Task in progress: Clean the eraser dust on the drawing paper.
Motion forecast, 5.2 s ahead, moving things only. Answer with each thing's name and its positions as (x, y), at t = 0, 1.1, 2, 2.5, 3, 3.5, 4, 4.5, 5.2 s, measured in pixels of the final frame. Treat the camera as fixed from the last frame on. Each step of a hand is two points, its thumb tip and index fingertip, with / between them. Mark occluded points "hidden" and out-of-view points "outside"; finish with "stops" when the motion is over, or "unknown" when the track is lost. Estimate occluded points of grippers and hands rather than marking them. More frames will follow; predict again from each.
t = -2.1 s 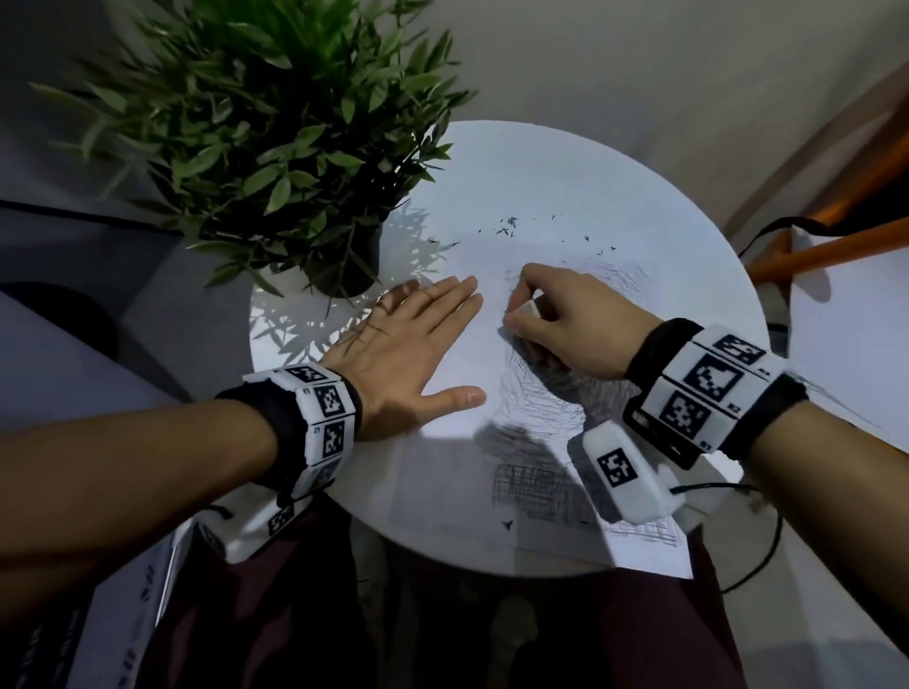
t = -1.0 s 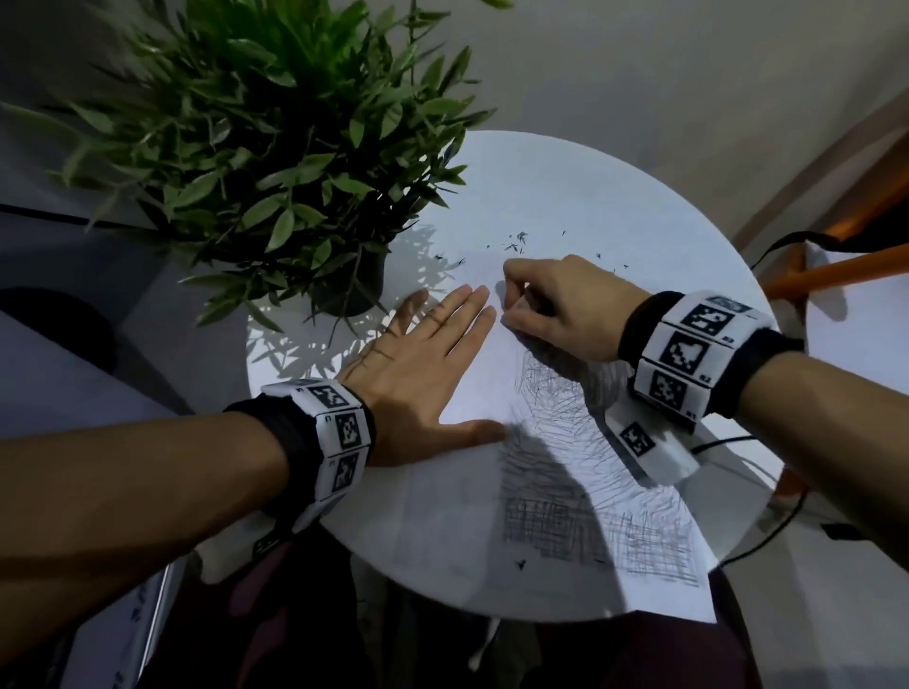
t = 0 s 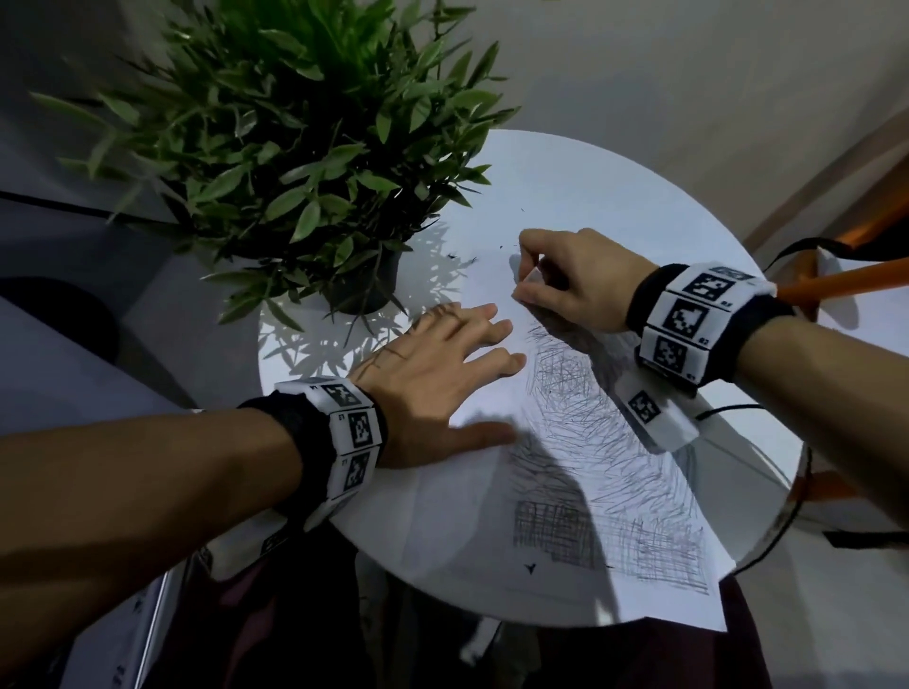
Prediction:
small white eraser: (531, 278) (531, 266) (544, 313) (564, 281) (566, 281) (531, 329) (551, 292) (527, 279) (508, 250)
right hand: (516, 289)/(533, 280) (522, 281)/(537, 271) (531, 325)/(551, 313) (553, 285)/(571, 277) (551, 297)/(571, 285) (516, 343)/(536, 331) (537, 303)/(555, 291) (517, 294)/(534, 278) (497, 268)/(515, 253)

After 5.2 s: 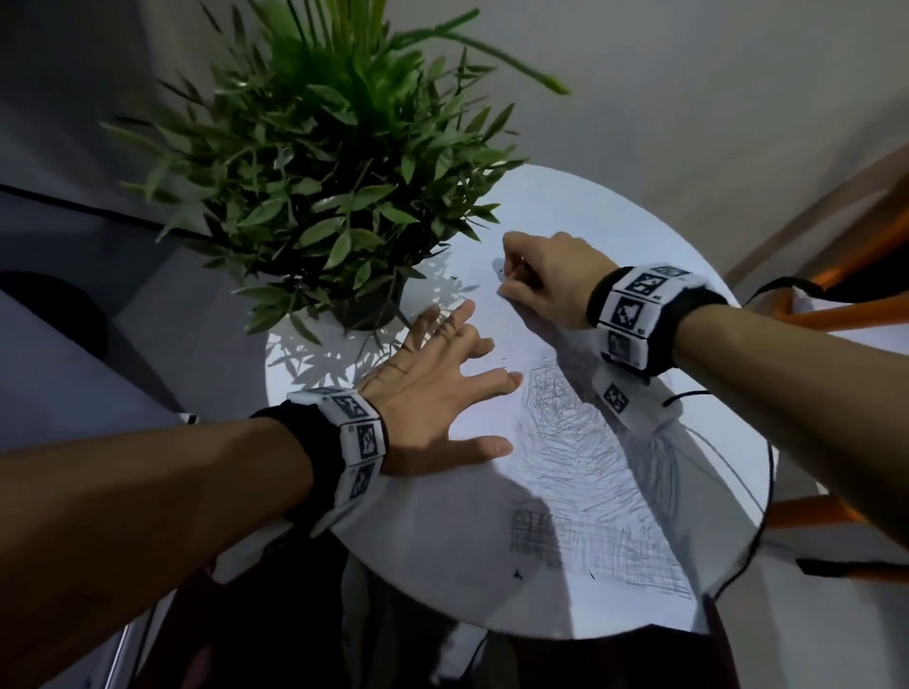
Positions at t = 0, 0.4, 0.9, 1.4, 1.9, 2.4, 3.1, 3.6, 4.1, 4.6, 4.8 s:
small white eraser: (508, 274) (495, 272) (575, 338) (557, 354) (568, 312) (559, 327) (550, 312) (553, 352) (588, 314) (584, 347) (606, 313)
left hand: (514, 442)/(520, 376) (512, 440)/(520, 374) (510, 432)/(505, 378) (544, 479)/(550, 423) (538, 480)/(549, 426) (535, 485)/(550, 427) (537, 492)/(545, 431) (538, 483)/(551, 420) (538, 482)/(552, 428) stops
right hand: (498, 291)/(515, 277) (480, 283)/(498, 270) (561, 341)/(576, 344) (544, 360)/(561, 355) (552, 321)/(571, 313) (543, 339)/(563, 328) (534, 325)/(552, 314) (545, 364)/(564, 354) (574, 325)/(592, 315) (570, 355)/(591, 347) (591, 325)/(614, 315)

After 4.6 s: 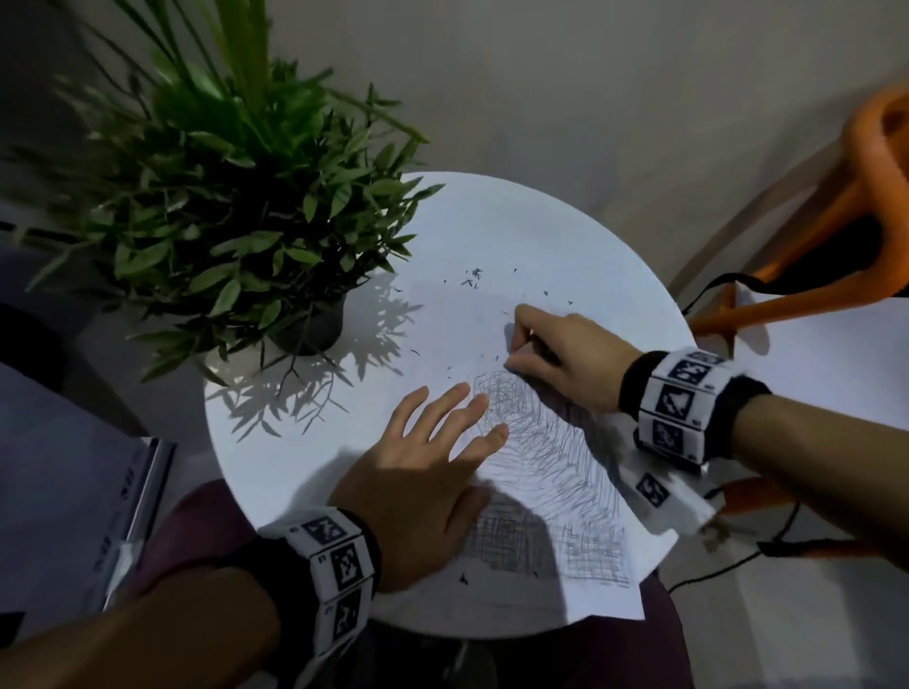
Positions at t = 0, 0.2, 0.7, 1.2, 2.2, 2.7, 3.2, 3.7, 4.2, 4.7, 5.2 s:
small white eraser: (523, 349) (544, 315) (548, 303) (524, 314) (515, 318) (519, 301) (575, 324) (571, 325) (515, 294) (543, 302) (554, 297)
left hand: (481, 481)/(496, 430) (478, 486)/(494, 432) (477, 487)/(495, 430) (478, 488)/(494, 428) (476, 483)/(492, 427) (476, 486)/(490, 432) (476, 488)/(486, 435) (518, 391)/(508, 296) (523, 417)/(489, 291) stops
right hand: (511, 358)/(528, 349) (531, 328)/(551, 317) (535, 315)/(552, 308) (510, 324)/(531, 319) (502, 326)/(518, 323) (508, 311)/(524, 300) (576, 320)/(579, 321) (573, 318)/(580, 325) (497, 295)/(512, 298) (529, 307)/(542, 305) (549, 303)/(559, 300)

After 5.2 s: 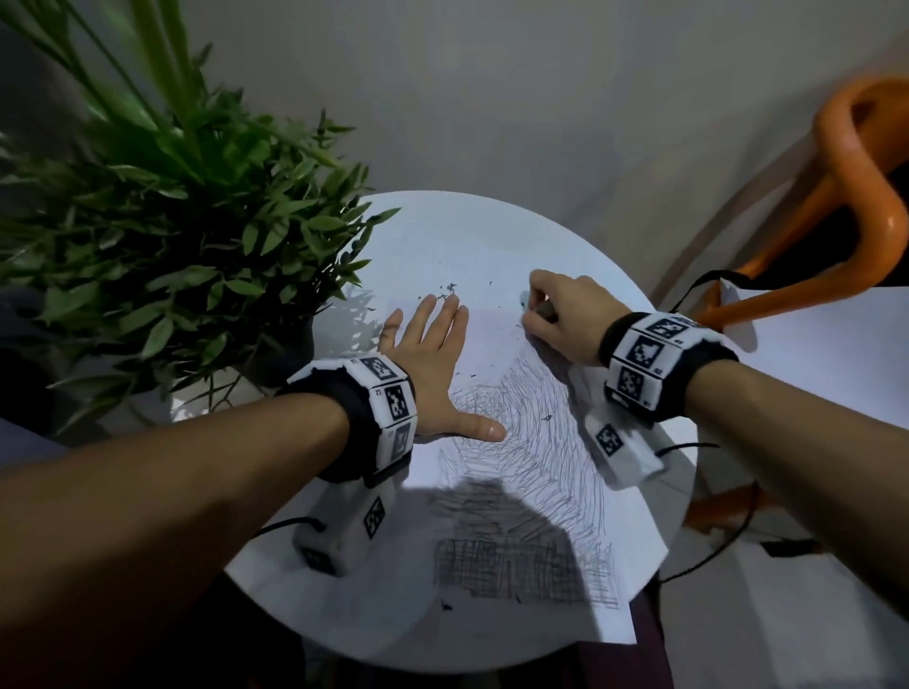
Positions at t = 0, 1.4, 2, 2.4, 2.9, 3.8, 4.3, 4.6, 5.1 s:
small white eraser: (531, 307) (552, 325) (517, 357) (504, 371) (506, 357) (519, 332) (520, 339) (533, 320) (552, 325)
left hand: (503, 432)/(462, 304) (508, 436)/(495, 322) (517, 464)/(503, 327) stops
right hand: (527, 313)/(536, 310) (543, 327)/(551, 331) (511, 355)/(533, 363) (503, 374)/(516, 369) (500, 360)/(514, 356) (511, 338)/(531, 340) (512, 344)/(534, 346) (522, 330)/(539, 331) (547, 323)/(577, 344)

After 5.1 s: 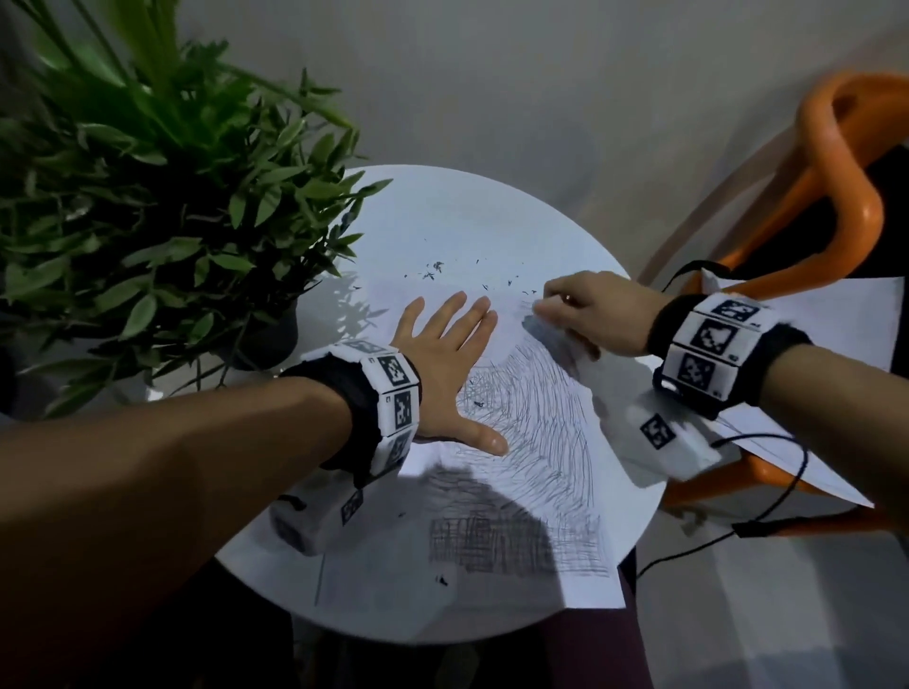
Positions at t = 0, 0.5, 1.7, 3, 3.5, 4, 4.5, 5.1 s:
small white eraser: (541, 305) (538, 323) (515, 289) (572, 334) hidden hidden hidden hidden
paper sheet with pencil drawing: (472, 433) (472, 433) (472, 433) (472, 433) (472, 433) (472, 433) (472, 433) (489, 484)
left hand: (504, 447)/(492, 310) (540, 460)/(535, 375) (545, 476)/(536, 373) (544, 481)/(537, 380) (481, 366)/(501, 305) (417, 380)/(460, 352) (502, 444)/(509, 461) (436, 310)/(444, 283)
right hand: (536, 303)/(564, 325) (528, 325)/(550, 345) (509, 287)/(536, 296) (575, 317)/(572, 350) (576, 348)/(562, 356) (578, 357)/(560, 369) (578, 360)/(564, 373) (585, 379)/(572, 392)

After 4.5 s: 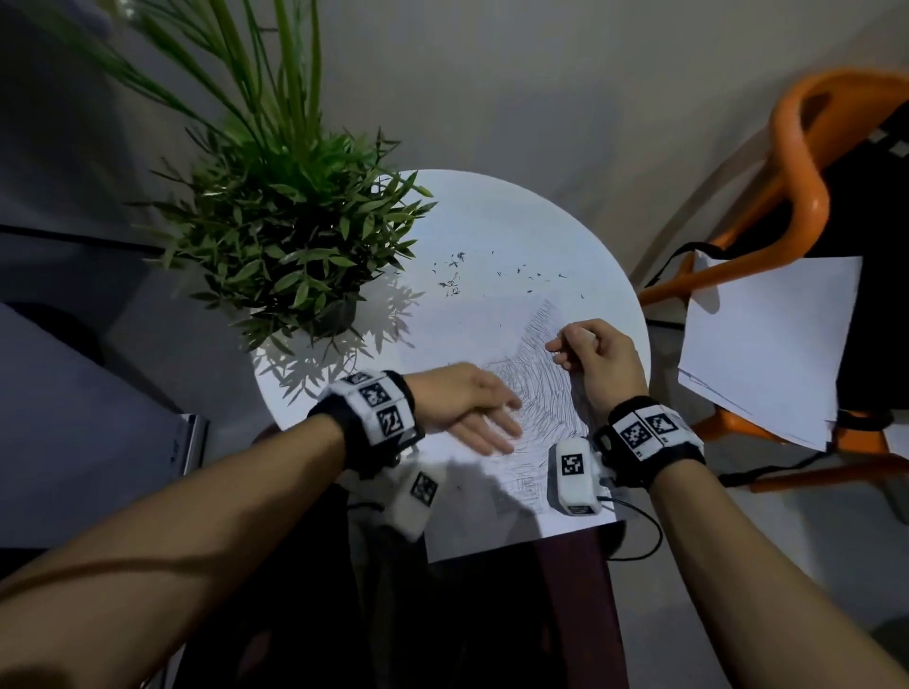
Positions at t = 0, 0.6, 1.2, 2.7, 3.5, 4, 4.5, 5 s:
small white eraser: hidden hidden (612, 379) (484, 367) (515, 381) (503, 377) hidden hidden
paper sheet with pencil drawing: (500, 415) (500, 424) stops
left hand: (509, 392)/(515, 406) (459, 291)/(464, 270) (467, 302)/(484, 294) (424, 426)/(419, 388) (427, 307)/(442, 292) (470, 443)/(454, 369) (453, 382)/(477, 339) (451, 382)/(476, 342)
right hand: (570, 330)/(559, 340) (575, 344)/(565, 354) (596, 364)/(584, 372) (481, 348)/(479, 373) (518, 366)/(511, 384) (509, 363)/(509, 375) (497, 356)/(504, 355) (481, 362)/(482, 345)

